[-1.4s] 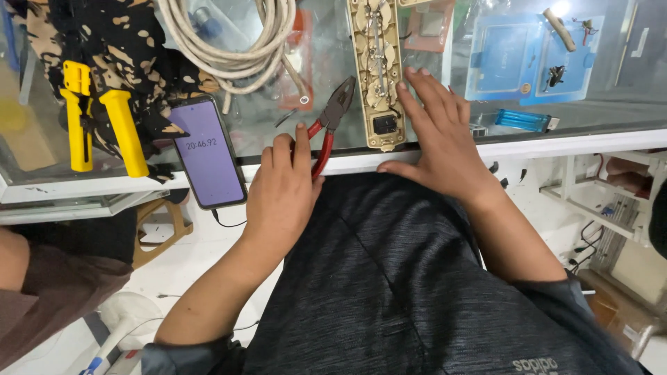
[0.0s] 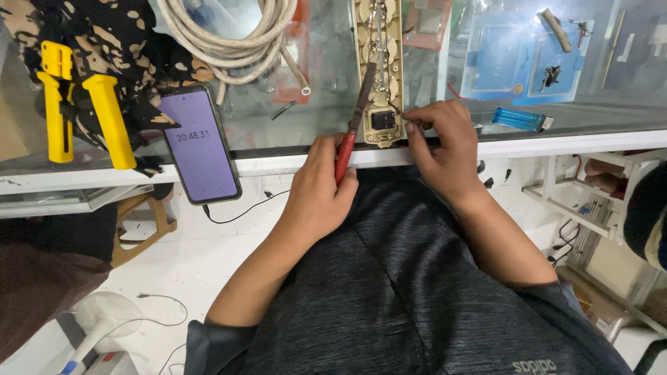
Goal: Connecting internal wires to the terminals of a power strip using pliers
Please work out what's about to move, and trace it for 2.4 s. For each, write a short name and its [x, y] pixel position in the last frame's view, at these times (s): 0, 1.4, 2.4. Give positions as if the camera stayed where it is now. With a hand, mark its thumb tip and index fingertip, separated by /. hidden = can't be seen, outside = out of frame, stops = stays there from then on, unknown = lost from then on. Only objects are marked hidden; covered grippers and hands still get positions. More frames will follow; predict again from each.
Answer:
red-handled pliers: [353, 127] [447, 203] [415, 189]
left hand: [353, 169]/[345, 139] [462, 195]/[458, 212] [428, 231]/[433, 189]
right hand: [410, 119]/[403, 116] [470, 210]/[451, 211] [410, 120]/[392, 125]

